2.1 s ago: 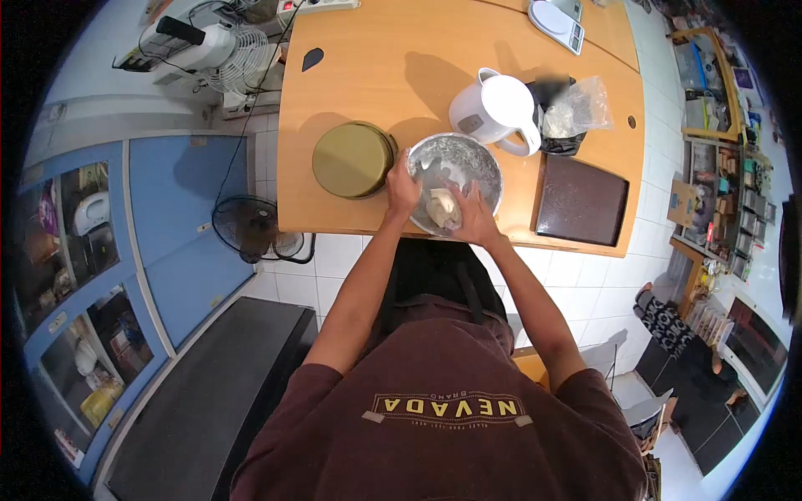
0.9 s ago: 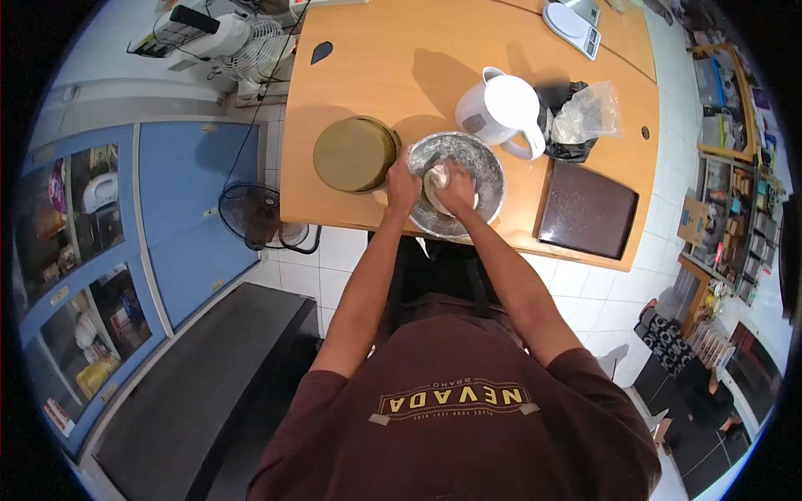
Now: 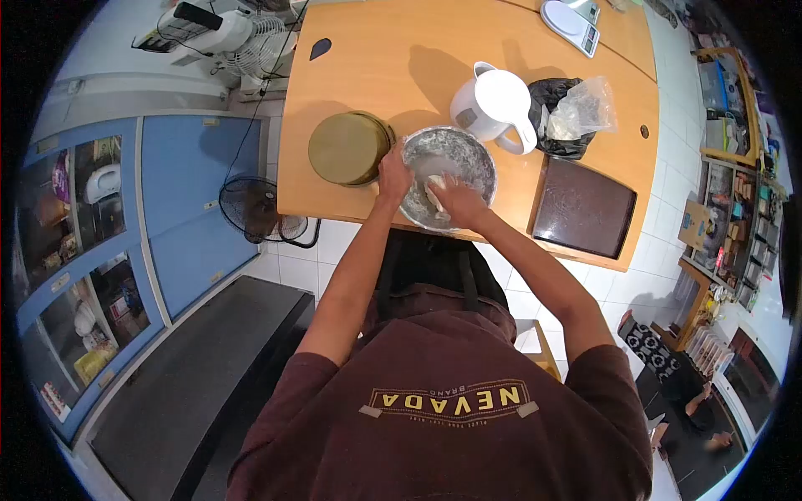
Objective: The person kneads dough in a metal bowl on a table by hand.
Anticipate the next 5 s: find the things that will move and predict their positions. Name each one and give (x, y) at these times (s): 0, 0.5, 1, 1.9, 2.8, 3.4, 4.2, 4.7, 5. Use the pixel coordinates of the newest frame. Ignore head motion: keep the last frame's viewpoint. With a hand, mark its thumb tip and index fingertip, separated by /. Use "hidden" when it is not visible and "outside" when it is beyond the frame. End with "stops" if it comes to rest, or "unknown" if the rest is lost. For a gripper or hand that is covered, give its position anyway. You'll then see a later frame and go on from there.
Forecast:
left hand: (404, 162)/(401, 139) (409, 164)/(405, 138) (412, 166)/(405, 138) (410, 173)/(401, 145) (403, 167)/(395, 143) (395, 176)/(385, 149) stops
right hand: (443, 218)/(428, 185) (440, 199)/(435, 162) (443, 220)/(435, 188) (436, 196)/(438, 172) (423, 201)/(427, 173) (446, 197)/(463, 185) (429, 197)/(432, 168) (414, 173)/(422, 158) (416, 190)/(422, 165)

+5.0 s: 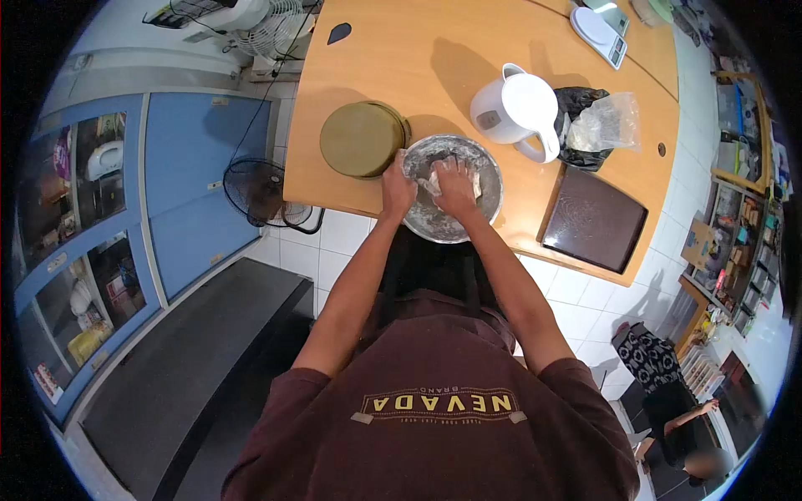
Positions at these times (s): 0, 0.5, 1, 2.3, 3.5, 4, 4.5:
lump of pale dough: (449, 184) (445, 210) (448, 205) (442, 215) (455, 193) (449, 193) (430, 198)
right hand: (429, 188)/(437, 163) (451, 223)/(446, 193) (440, 220)/(433, 194) (443, 228)/(443, 194) (445, 213)/(447, 181) (439, 199)/(474, 172) (423, 210)/(442, 180)

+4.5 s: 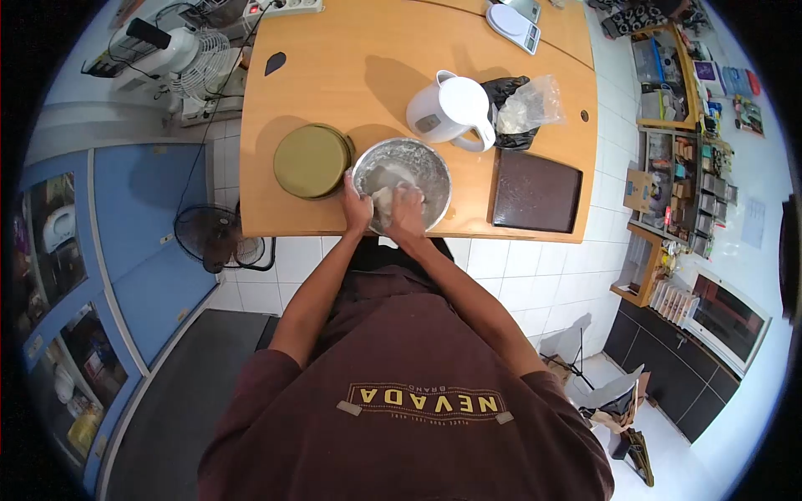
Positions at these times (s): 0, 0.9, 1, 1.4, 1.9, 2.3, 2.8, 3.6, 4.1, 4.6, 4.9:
lump of pale dough: (386, 204) (377, 202) (378, 207) (399, 190) (401, 190) (392, 193) (389, 183) (388, 202) (404, 205) (392, 203) (412, 204)
right hand: (382, 217)/(394, 185) (380, 220)/(386, 183) (386, 224)/(384, 191) (398, 193)/(422, 174) (407, 215)/(409, 183) (384, 195)/(399, 171) (374, 180)/(390, 159) (387, 213)/(391, 182) (398, 211)/(413, 191) (393, 216)/(400, 180) (407, 210)/(434, 179)

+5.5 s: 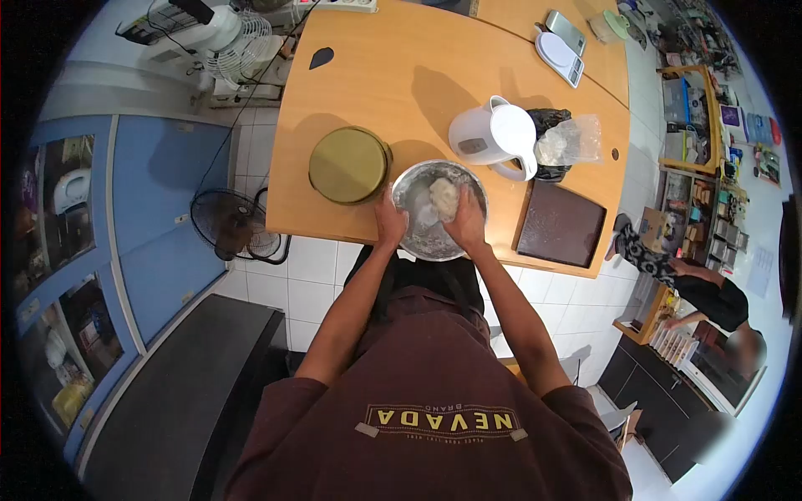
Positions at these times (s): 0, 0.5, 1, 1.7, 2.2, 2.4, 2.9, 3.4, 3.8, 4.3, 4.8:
lump of pale dough: (444, 198) (432, 209) (429, 211) (424, 232) (445, 219) (444, 223) (426, 221) (416, 219) (420, 203) (428, 225) (422, 231)
right hand: (444, 214)/(463, 182) (424, 211)/(435, 186) (412, 220)/(424, 186) (426, 248)/(426, 212) (437, 224)/(462, 204) (434, 230)/(463, 210) (421, 235)/(430, 202) (417, 236)/(417, 200) (416, 202)/(428, 179) (422, 243)/(431, 214) (420, 242)/(424, 213)

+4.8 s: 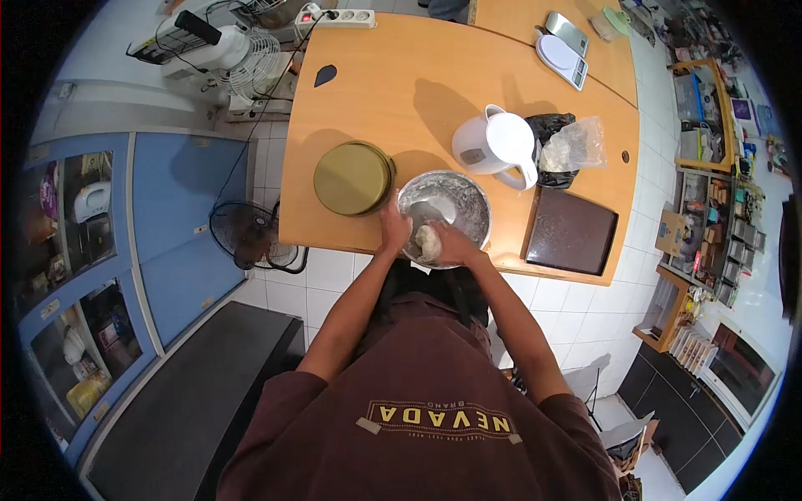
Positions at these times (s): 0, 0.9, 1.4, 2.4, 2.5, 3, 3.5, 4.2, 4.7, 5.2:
lump of pale dough: (427, 242) (433, 226) (429, 215) (431, 235) (429, 232) (443, 247) (456, 238) (444, 242) (445, 248) (439, 253)
left hand: (405, 216)/(396, 189) (402, 225)/(391, 198) (401, 225)/(389, 201) (401, 223)/(392, 198) (401, 221)/(393, 197) (400, 221)/(391, 198) (398, 224)/(385, 202) stops
right hand: (425, 253)/(430, 224) (428, 243)/(442, 206) (420, 223)/(426, 198) (428, 249)/(431, 216) (432, 247)/(428, 211) (451, 260)/(441, 232) (453, 249)/(463, 222) (441, 271)/(425, 257) (440, 254)/(434, 217) (448, 268)/(430, 246)

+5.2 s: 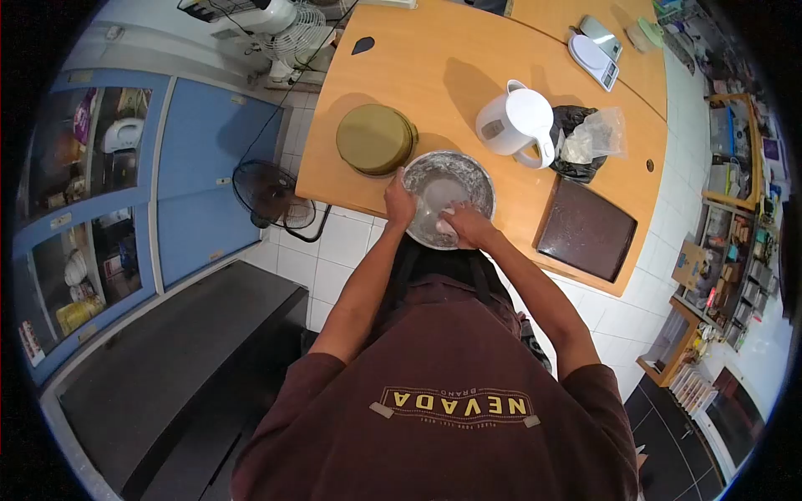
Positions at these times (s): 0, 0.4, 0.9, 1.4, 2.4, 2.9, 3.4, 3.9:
lump of pale dough: (449, 223) (457, 207) (449, 198) (446, 201) (443, 197) (451, 217) (445, 224) (448, 201)
right hand: (456, 239)/(440, 214) (456, 218)/(455, 195) (450, 224)/(450, 189) (439, 215)/(447, 176) (433, 198)/(444, 172) (447, 225)/(453, 206) (441, 234)/(448, 206) (447, 184)/(465, 183)

